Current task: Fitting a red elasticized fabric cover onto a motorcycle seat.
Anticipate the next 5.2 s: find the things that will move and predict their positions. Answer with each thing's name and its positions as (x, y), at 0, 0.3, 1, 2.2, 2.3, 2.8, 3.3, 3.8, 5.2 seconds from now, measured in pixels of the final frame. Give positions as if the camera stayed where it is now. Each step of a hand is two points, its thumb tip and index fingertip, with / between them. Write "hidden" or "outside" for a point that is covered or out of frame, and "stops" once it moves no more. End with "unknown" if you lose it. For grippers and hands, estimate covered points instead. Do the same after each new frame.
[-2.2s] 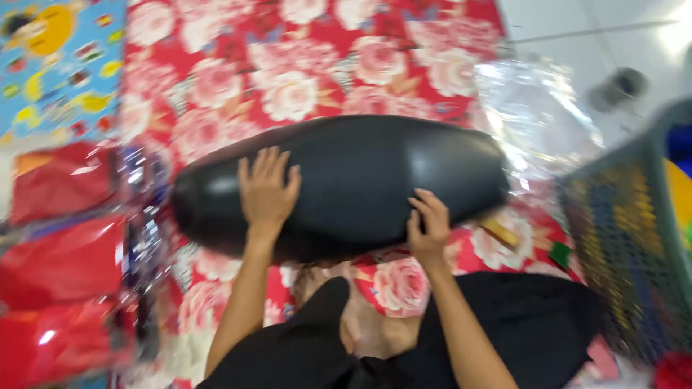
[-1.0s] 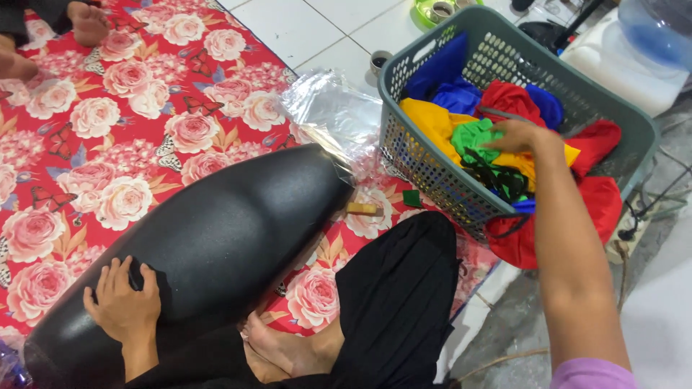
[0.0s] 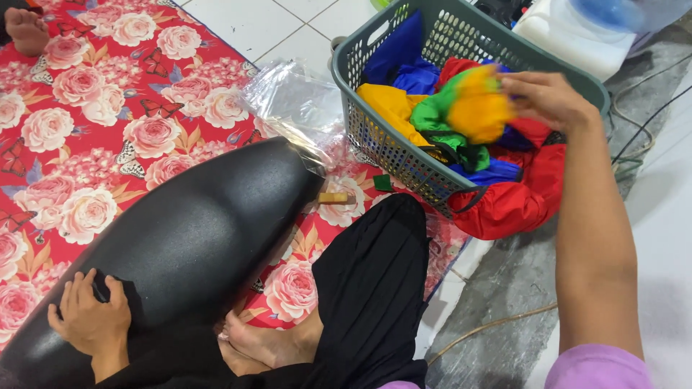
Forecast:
red seat cover with grey elastic trim: (533, 132) (533, 132) (539, 121) (265, 86) (192, 145) (154, 232) (45, 299) outside (156, 220)
yellow fabric cover: (479, 105) (460, 106) (460, 106) (460, 106) (460, 106) (460, 106) hidden hidden hidden
left hand: (105, 280)/(91, 274) (106, 278)/(94, 274) (105, 280)/(91, 274) (132, 262)/(130, 257) (164, 255)/(174, 253) (134, 271)/(138, 258) outside outside (185, 303)/(157, 296)
right hand: (503, 87)/(498, 80) (529, 121)/(531, 99) (522, 141)/(523, 138) outside (292, 52)/(308, 29) (176, 202)/(179, 190) (161, 255)/(159, 229) (141, 312)/(135, 306) (186, 275)/(165, 270)

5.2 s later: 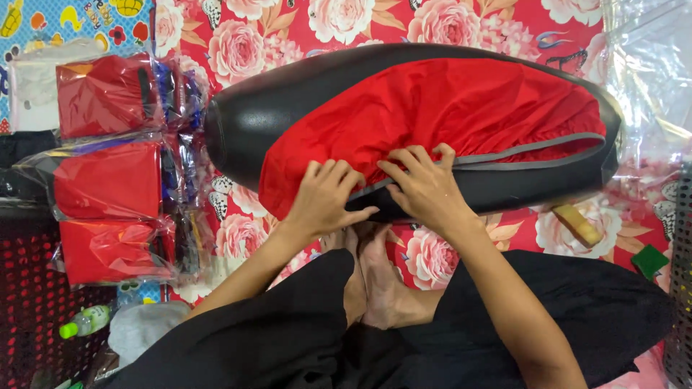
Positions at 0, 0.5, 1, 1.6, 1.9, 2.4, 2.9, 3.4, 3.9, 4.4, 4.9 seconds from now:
red seat cover with grey elastic trim: (432, 121) (461, 119) (440, 118) (462, 132) (466, 136) (464, 134) (460, 133) (464, 133) (465, 135) (464, 133) (458, 134)
left hand: (371, 208)/(359, 183) (322, 182)/(329, 176) (269, 117)/(281, 118) (413, 155)/(420, 147) (413, 167)/(412, 166) (425, 171)/(420, 162) (410, 151)/(406, 171) (413, 162)/(415, 165) (409, 169)/(414, 175) (419, 162)/(415, 173) (394, 147)/(390, 160)
right hand: (392, 184)/(383, 165) (435, 153)/(435, 146) (415, 158)/(415, 159) (442, 166)/(434, 168) (441, 168)/(433, 168) (434, 171)/(427, 167) (437, 169)/(429, 175) (452, 159)/(455, 166) (451, 175)/(447, 184) (453, 168)/(453, 176) (492, 152)/(478, 165)

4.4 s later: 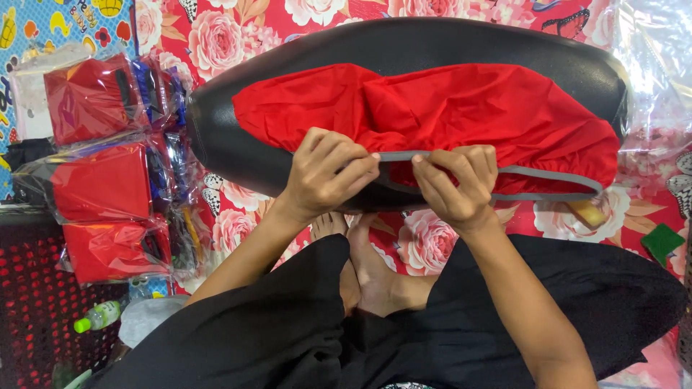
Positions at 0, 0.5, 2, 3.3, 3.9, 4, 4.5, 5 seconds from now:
red seat cover with grey elastic trim: (425, 117) (419, 118) (422, 120) (415, 118) (406, 117) stops
left hand: (375, 152)/(374, 164) (350, 137)/(346, 152) (353, 128)/(359, 141) (406, 165)/(402, 156) (354, 134)/(353, 142) (346, 128)/(341, 138) (322, 107)/(320, 119) (351, 129)/(356, 123)
right hand: (417, 156)/(420, 164) (460, 135)/(447, 150) (458, 131)/(466, 154) (436, 159)/(434, 164) (469, 125)/(465, 144) (487, 120)/(477, 145) (527, 105)/(519, 122) (464, 128)/(460, 124)

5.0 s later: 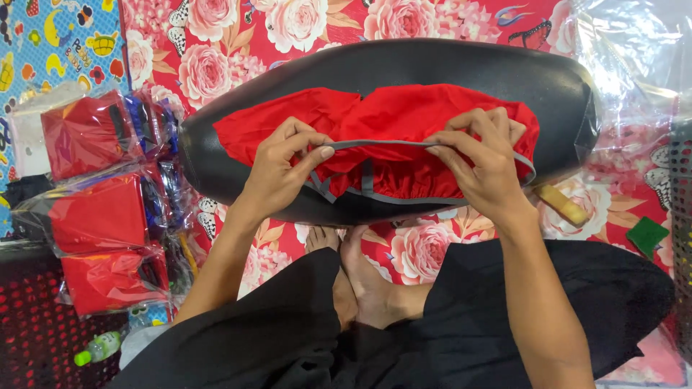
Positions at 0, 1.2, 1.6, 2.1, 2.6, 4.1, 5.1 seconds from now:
red seat cover with grey elastic trim: (381, 132) (383, 132) (377, 135) (377, 129) (378, 128) (369, 130) (353, 133)
left hand: (329, 147)/(333, 142) (331, 168)/(338, 164) (379, 166)/(377, 175) (330, 139)/(329, 149) (306, 128)/(301, 141) (345, 171)/(339, 169) (325, 144)/(330, 151)
right hand: (433, 140)/(429, 136) (437, 140)/(434, 154) (414, 167)/(413, 177) (466, 125)/(464, 143) (509, 110)/(494, 128) (454, 133)/(448, 146) (451, 139)/(454, 148)

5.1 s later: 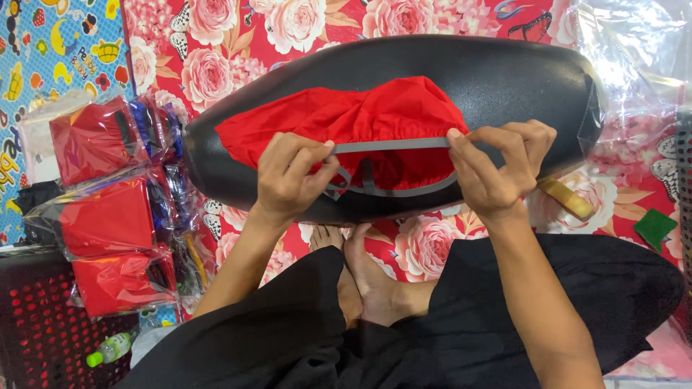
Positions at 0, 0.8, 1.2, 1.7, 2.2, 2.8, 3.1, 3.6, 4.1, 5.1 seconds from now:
red seat cover with grey elastic trim: (351, 130) (348, 130) (343, 136) (344, 136) (348, 132) (351, 131) (383, 125) (382, 136) (382, 138) (429, 155)
left hand: (325, 141)/(330, 148) (336, 139)/(344, 134) (334, 140)/(341, 148) (330, 134)/(338, 147) (362, 164)/(363, 155) (354, 149)/(349, 158) (323, 138)/(324, 153) (303, 123)/(304, 135) (313, 129)/(315, 140) (378, 155)/(366, 153)
right hand: (449, 133)/(453, 142) (441, 129)/(441, 129) (426, 136)/(420, 140) (436, 131)/(429, 138) (432, 141)/(432, 149) (428, 150)/(427, 162) (463, 123)/(461, 135) (473, 109)/(475, 121) (468, 115)/(463, 129) (454, 194)/(459, 194)

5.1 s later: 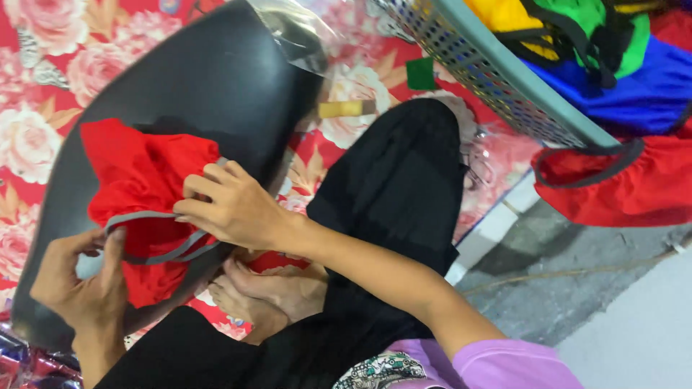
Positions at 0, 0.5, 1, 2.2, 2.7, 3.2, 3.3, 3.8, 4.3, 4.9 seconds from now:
red seat cover with grey elastic trim: (146, 194) (180, 189) (163, 187) (84, 233) (61, 242) (81, 221) (73, 223) (34, 241) (48, 229) (79, 221)
right hand: (178, 212)/(181, 210) (176, 172)/(170, 175) (183, 189)/(178, 194) (111, 221)/(105, 224) (97, 205)/(93, 211) (127, 200)/(121, 210) (114, 206)/(113, 215) (65, 194)/(87, 200) (54, 174)/(80, 180) (87, 185)/(88, 184)

